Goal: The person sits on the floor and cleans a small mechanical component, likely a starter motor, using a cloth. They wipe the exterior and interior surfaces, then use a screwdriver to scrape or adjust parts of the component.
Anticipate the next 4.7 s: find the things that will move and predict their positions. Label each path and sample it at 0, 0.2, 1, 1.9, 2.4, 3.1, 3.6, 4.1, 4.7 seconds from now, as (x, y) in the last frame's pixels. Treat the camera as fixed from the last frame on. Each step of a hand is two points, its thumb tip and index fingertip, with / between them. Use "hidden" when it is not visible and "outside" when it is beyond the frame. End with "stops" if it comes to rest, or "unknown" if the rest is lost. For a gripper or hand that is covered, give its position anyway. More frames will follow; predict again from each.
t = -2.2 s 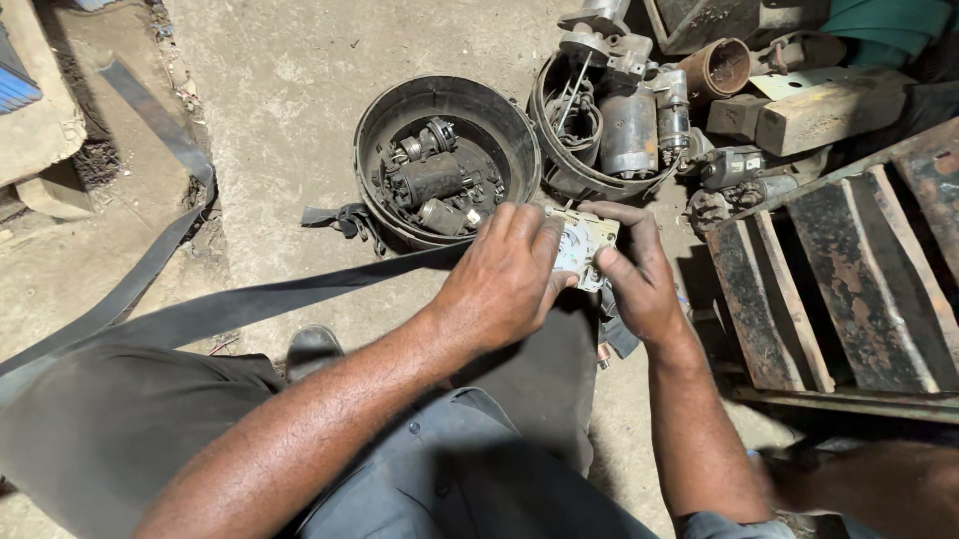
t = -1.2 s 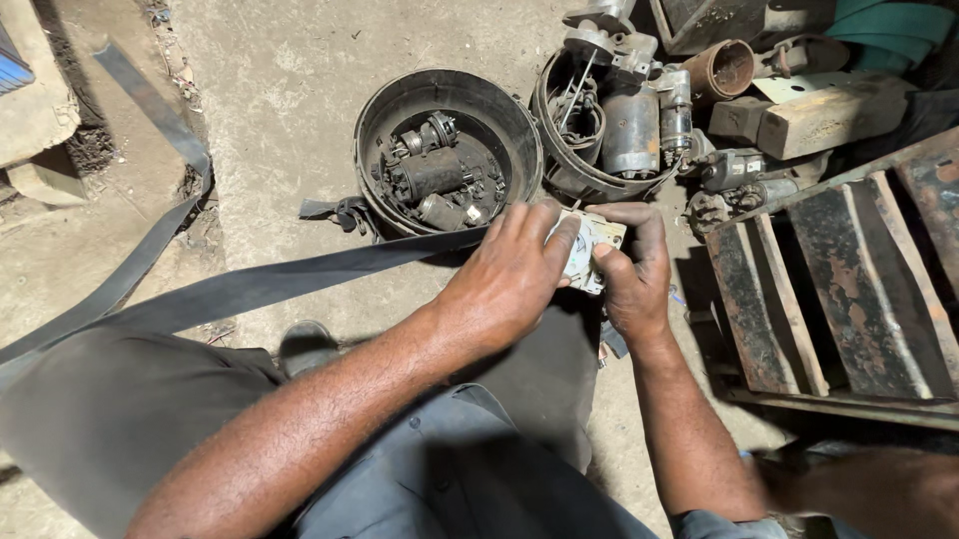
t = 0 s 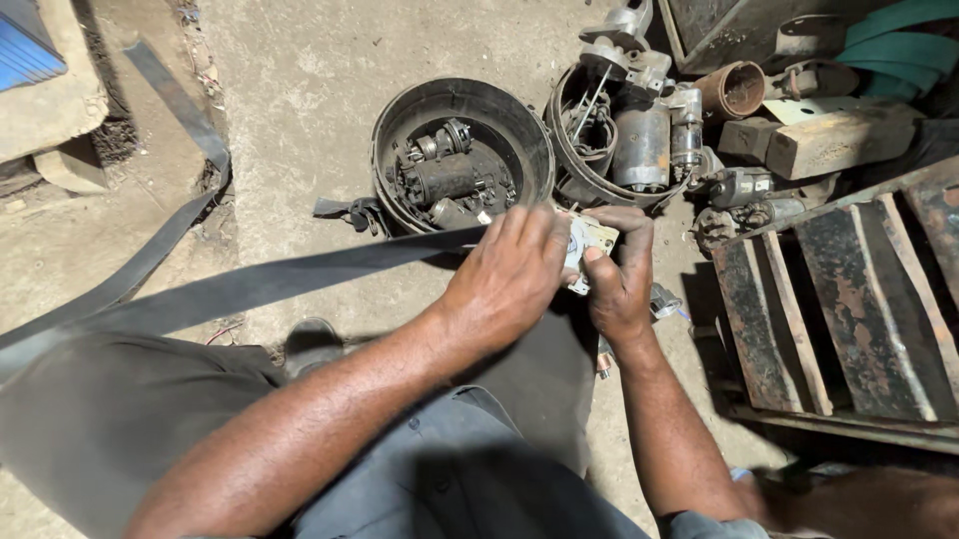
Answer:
left hand: (572, 277)/(555, 218) (574, 281)/(545, 226) (567, 283)/(567, 216) (562, 271)/(554, 201) (566, 272)/(566, 203) (537, 263)/(588, 215) (562, 276)/(573, 210) (544, 277)/(575, 214) (556, 285)/(548, 211)
right hand: (591, 251)/(600, 220) (588, 251)/(600, 221) (590, 254)/(607, 220) (608, 252)/(605, 209) (609, 245)/(612, 210) (611, 237)/(605, 207) (605, 239)/(597, 208) (555, 299)/(592, 208) (528, 289)/(599, 210)

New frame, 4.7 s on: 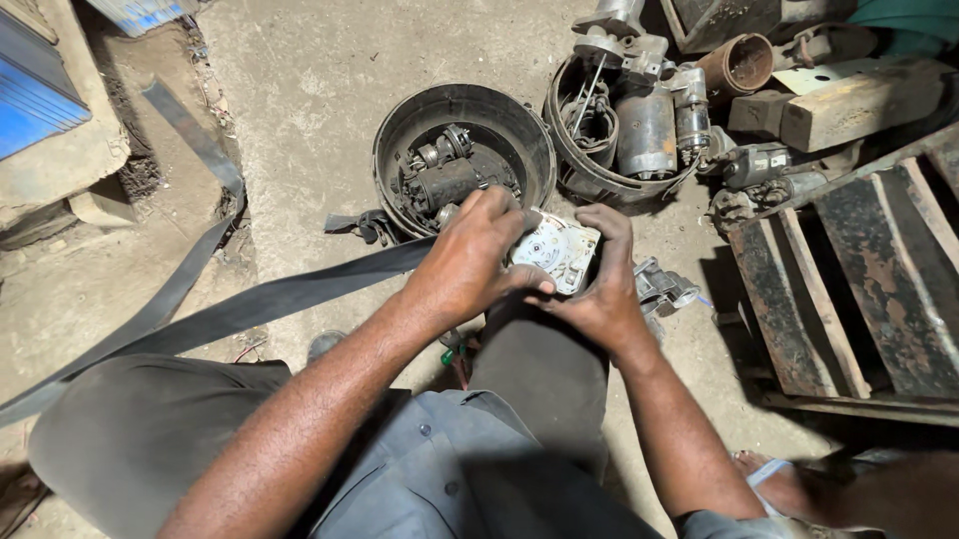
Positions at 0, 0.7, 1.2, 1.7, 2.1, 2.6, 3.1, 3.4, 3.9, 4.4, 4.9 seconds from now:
seat belt retractor with grey strap: (554, 252) (555, 261) (548, 257) (540, 248) (532, 195) (472, 160) (449, 166) (441, 165) (440, 165) (432, 171) (426, 173)
left hand: (545, 293)/(533, 220) (514, 291)/(551, 235) (520, 291)/(529, 228) (522, 283)/(513, 221) (513, 233)/(500, 171) (467, 210)/(451, 131) (420, 224)/(451, 149) (441, 215)/(408, 145) (443, 216)/(405, 140) (405, 216)/(429, 145) (425, 217)/(399, 149)
right hand: (521, 298)/(585, 215) (526, 298)/(580, 219) (531, 301)/(580, 217) (531, 300)/(570, 208) (556, 243)/(567, 141) (481, 210)/(501, 107) (465, 211)/(459, 113) (461, 205)/(458, 106) (456, 212)/(469, 105) (448, 214)/(452, 120) (436, 216)/(445, 119)

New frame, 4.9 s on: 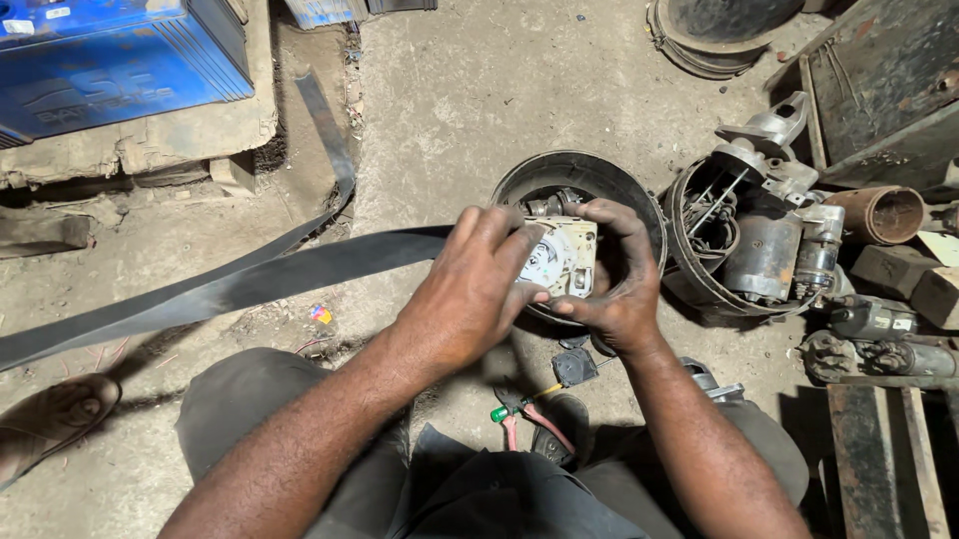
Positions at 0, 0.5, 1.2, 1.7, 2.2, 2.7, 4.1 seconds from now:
seat belt retractor with grey strap: (556, 259) (542, 263) (539, 264) (538, 264) (536, 258) (540, 256) (545, 246)
left hand: (538, 299)/(538, 230) (526, 307)/(541, 247) (520, 305)/(535, 245) (498, 300)/(529, 242) (521, 302)/(510, 231) (520, 303)/(533, 231) (522, 280)/(528, 219)
right hand: (553, 305)/(590, 213) (539, 311)/(574, 215) (536, 312)/(569, 214) (533, 313)/(564, 216) (535, 305)/(572, 212) (539, 302)/(572, 210) (546, 291)/(575, 207)

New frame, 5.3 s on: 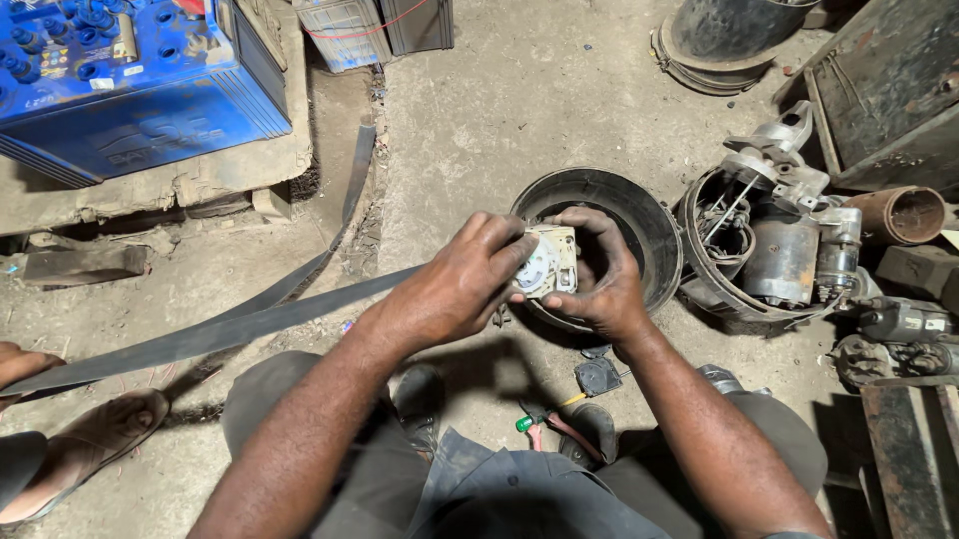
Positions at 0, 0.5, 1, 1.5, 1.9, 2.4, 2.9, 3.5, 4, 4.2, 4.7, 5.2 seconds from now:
seat belt retractor with grey strap: (544, 262) (540, 259) (549, 250) (552, 249) (575, 263) (596, 257) (588, 261) (580, 270) (567, 265) (555, 266) (550, 271) (529, 269)
left hand: (520, 296)/(534, 235) (527, 294)/(517, 232) (536, 292)/(515, 252) (535, 299)/(514, 243) (481, 272)/(506, 244) (584, 289)/(564, 230) (581, 304)/(566, 233) (540, 303)/(567, 250) (550, 308)/(539, 243) (543, 307)/(536, 239) (521, 315)/(538, 255) (519, 310)/(508, 248)
right hand: (546, 301)/(569, 222) (543, 299)/(571, 218) (575, 269)/(573, 207) (588, 270)/(584, 196) (611, 289)/(603, 205) (620, 290)/(625, 202) (593, 302)/(617, 214) (586, 313)/(597, 219) (568, 301)/(593, 215) (549, 306)/(580, 221) (553, 302)/(565, 224) (531, 310)/(553, 226)

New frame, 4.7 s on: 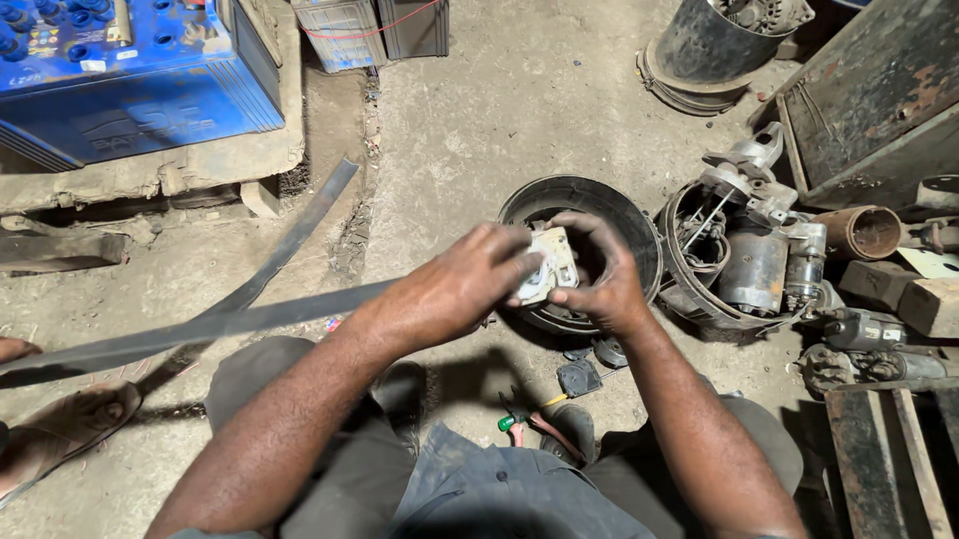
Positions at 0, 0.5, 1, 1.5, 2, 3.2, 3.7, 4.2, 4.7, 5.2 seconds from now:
seat belt retractor with grey strap: (544, 265) (524, 263) (520, 261) (530, 266) (525, 266) (524, 260) (620, 216) (674, 222) (611, 234) (601, 239)
left hand: (515, 306)/(533, 248) (513, 303)/(503, 242) (511, 305)/(496, 236) (502, 312)/(523, 245) (502, 310)/(510, 246) (513, 304)/(499, 236) (619, 255)/(593, 196) (666, 261)/(643, 202) (588, 276)/(590, 214) (562, 268)/(544, 271)
right hand: (546, 295)/(558, 221) (524, 302)/(547, 222) (526, 297)/(545, 218) (537, 298)/(541, 220) (525, 299)/(540, 221) (524, 294)/(555, 215) (641, 238)/(648, 173) (696, 252)/(712, 190) (624, 269)/(636, 193) (648, 254)/(620, 192)

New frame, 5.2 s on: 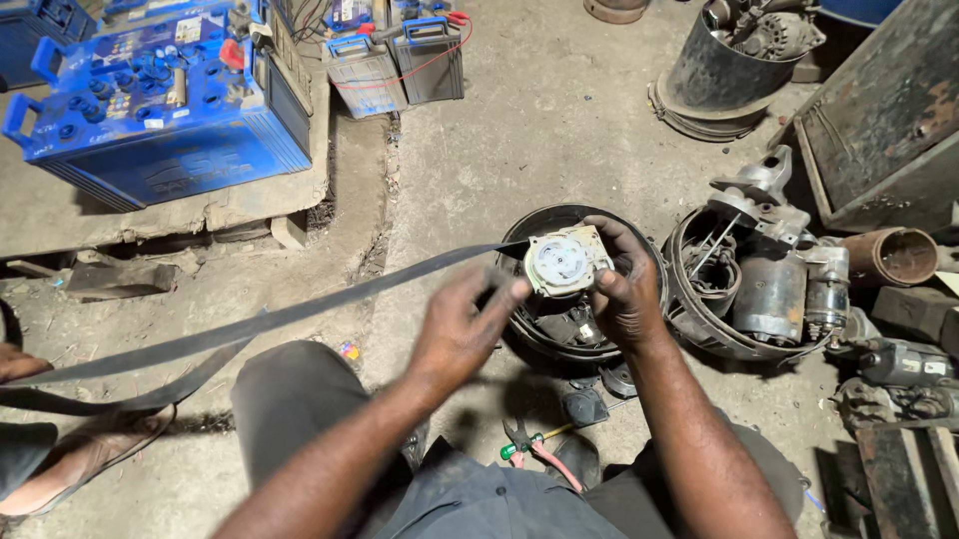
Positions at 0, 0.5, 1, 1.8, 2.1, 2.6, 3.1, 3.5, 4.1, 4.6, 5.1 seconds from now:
seat belt retractor with grey strap: (566, 262) (569, 255) (576, 247) (580, 267) (588, 265) (583, 271) (569, 271) (560, 275) (553, 271) (550, 272) (541, 270)
left hand: (526, 288)/(516, 293) (506, 268)/(522, 263) (475, 258)/(498, 244) (512, 274)/(530, 250) (502, 293)/(535, 250) (526, 308)/(535, 240) (563, 318)/(538, 255) (560, 316)/(535, 252) (550, 319)/(524, 249) (524, 313)/(530, 250) (478, 315)/(544, 259)
right hand: (603, 274)/(588, 220) (611, 268)/(591, 210) (613, 251)/(604, 200) (614, 283)/(622, 216) (624, 280)/(634, 216) (611, 295)/(624, 222) (584, 307)/(614, 225) (576, 315)/(609, 226) (566, 309)/(608, 225) (555, 309)/(596, 230) (574, 298)/(599, 225)

